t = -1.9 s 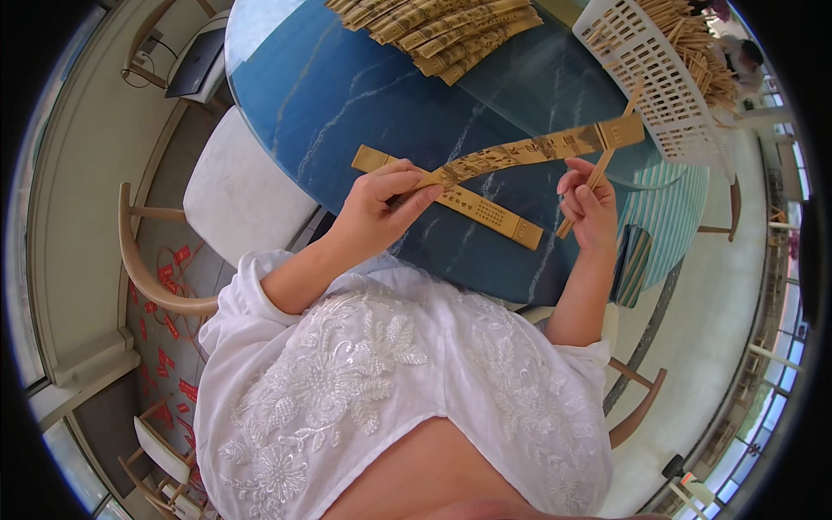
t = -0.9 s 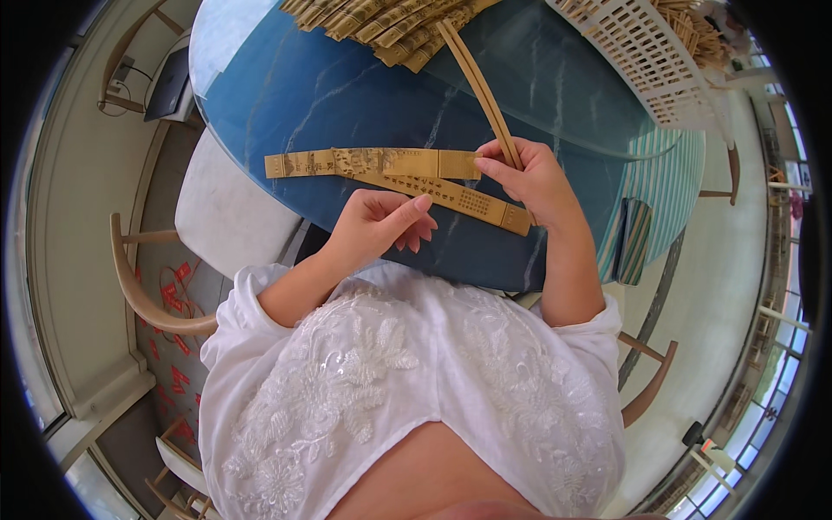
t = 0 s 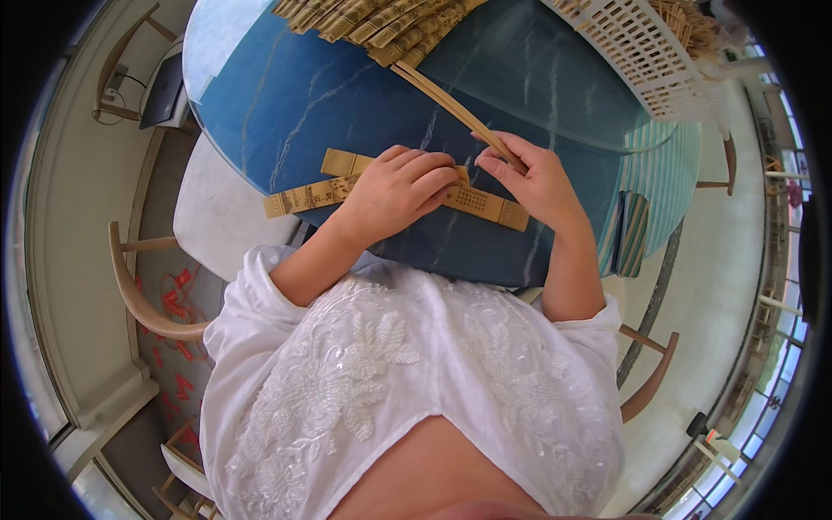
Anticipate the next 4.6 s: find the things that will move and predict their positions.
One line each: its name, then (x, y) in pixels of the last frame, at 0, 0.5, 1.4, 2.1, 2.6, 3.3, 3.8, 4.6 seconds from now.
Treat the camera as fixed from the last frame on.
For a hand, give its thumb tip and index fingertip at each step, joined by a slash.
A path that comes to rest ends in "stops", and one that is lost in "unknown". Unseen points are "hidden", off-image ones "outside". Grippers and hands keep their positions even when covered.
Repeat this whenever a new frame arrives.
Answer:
printed tan paper chopstick sleeve: (354, 190) (353, 185) (358, 185) (360, 185) (363, 199) (359, 187) (452, 163) (424, 139)
pair of wooden chopsticks: (468, 121) (545, 209) (554, 214) (533, 213) (508, 226) (455, 197) (560, 200) hidden
left hand: (446, 192)/(456, 177) (447, 196)/(456, 183) (452, 200)/(450, 192) (452, 200)/(456, 188) (429, 217)/(430, 203) (426, 196)/(426, 183) (340, 133)/(340, 114) (428, 140)/(435, 169)
right hand: (487, 164)/(480, 145) (566, 225)/(561, 200) (573, 229)/(560, 205) (529, 223)/(518, 201) (484, 233)/(482, 208) (527, 210)/(521, 197) (578, 204)/(570, 193) (558, 200)/(547, 185)

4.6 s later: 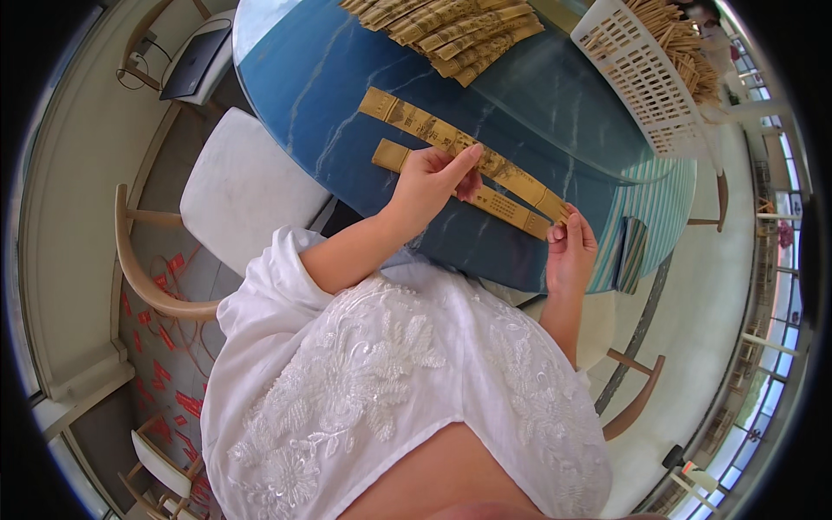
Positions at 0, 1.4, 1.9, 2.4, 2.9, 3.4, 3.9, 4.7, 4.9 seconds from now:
printed tan paper chopstick sleeve: (465, 148) (481, 159) (480, 176) (446, 2) (450, 3) hidden hidden hidden hidden
left hand: (476, 147)/(476, 174) (394, 121)/(406, 131) (361, 128)/(377, 137) (386, 26)/(395, 31) (404, 104)/(403, 81) (413, 191)/(430, 170) stops
right hand: (574, 216)/(564, 202) (581, 212)/(573, 201) (593, 224)/(585, 210) (578, 210)/(572, 200) (568, 209)/(561, 202) (678, 106)/(678, 98) (639, 37)/(648, 59) (635, 49)/(640, 57) (670, 29)/(671, 37)

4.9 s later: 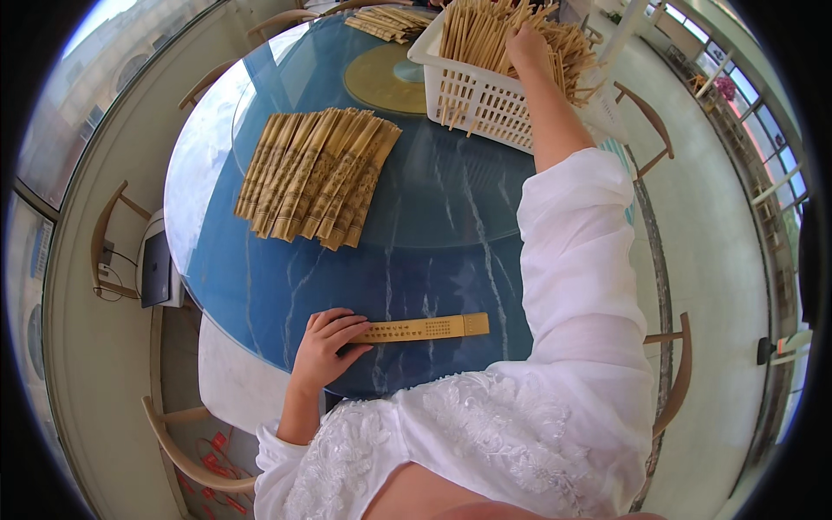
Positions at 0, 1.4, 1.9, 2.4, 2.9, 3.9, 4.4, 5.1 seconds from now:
pair of wooden chopsticks: hidden (440, 268) (438, 274) (437, 264) (419, 267) (461, 281) (476, 279) (494, 256)
printed tan paper chopstick sleeve: (407, 330) (407, 330) (407, 330) (407, 330) (407, 330) (405, 325) (405, 327) (325, 270)
left hand: (368, 347)/(368, 324) (431, 288)/(435, 242) (434, 278)/(442, 258) (430, 274)/(436, 251) (389, 275)/(396, 249) (402, 335)/(405, 322) (386, 339)/(392, 329) (334, 294)/(338, 282)
right hand: (511, 30)/(517, 36) (435, 302)/(434, 293) (427, 304)/(426, 295) (429, 301)/(428, 291) (464, 296)/(456, 271) (487, 308)/(483, 283) (497, 306)/(495, 279) (506, 296)/(509, 267)

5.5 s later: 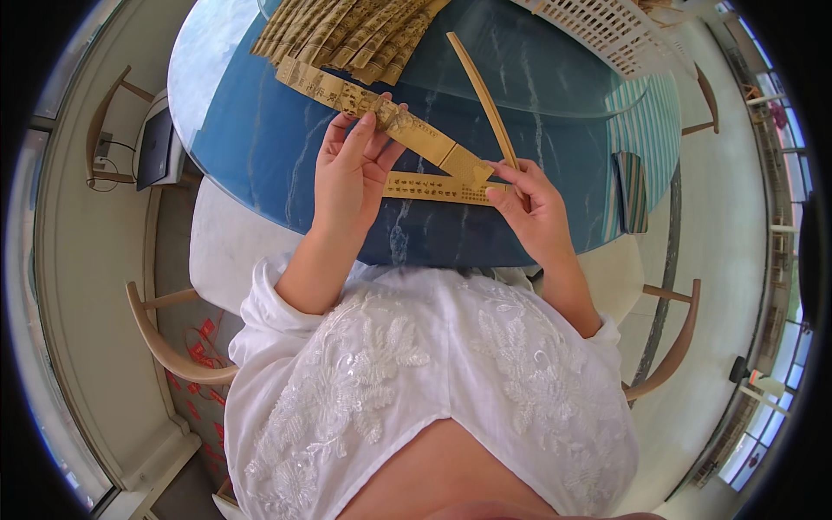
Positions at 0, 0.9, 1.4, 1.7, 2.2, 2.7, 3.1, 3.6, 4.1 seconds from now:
pair of wooden chopsticks: (491, 114) (461, 146) (475, 147) (477, 147) (478, 147) (483, 148) (495, 131) (449, 167) (410, 178)
printed tan paper chopstick sleeve: (389, 118) (384, 180) (398, 177) (397, 176) (400, 174) (401, 175) (399, 176) (398, 173) (395, 180)
left hand: (364, 116)/(368, 102) (450, 220)/(462, 201) (457, 219)/(477, 204) (457, 219)/(478, 206) (460, 217)/(479, 206) (457, 213)/(478, 202) (455, 212)/(472, 198) (451, 184)/(458, 175) (379, 152)/(401, 165)
right hand: (487, 189)/(486, 165) (471, 215)/(477, 209) (481, 213)/(483, 207) (484, 208)/(485, 205) (488, 209)/(488, 203) (488, 206)/(490, 197) (510, 192)/(507, 167) (486, 210)/(482, 175) (616, 186)/(655, 180)

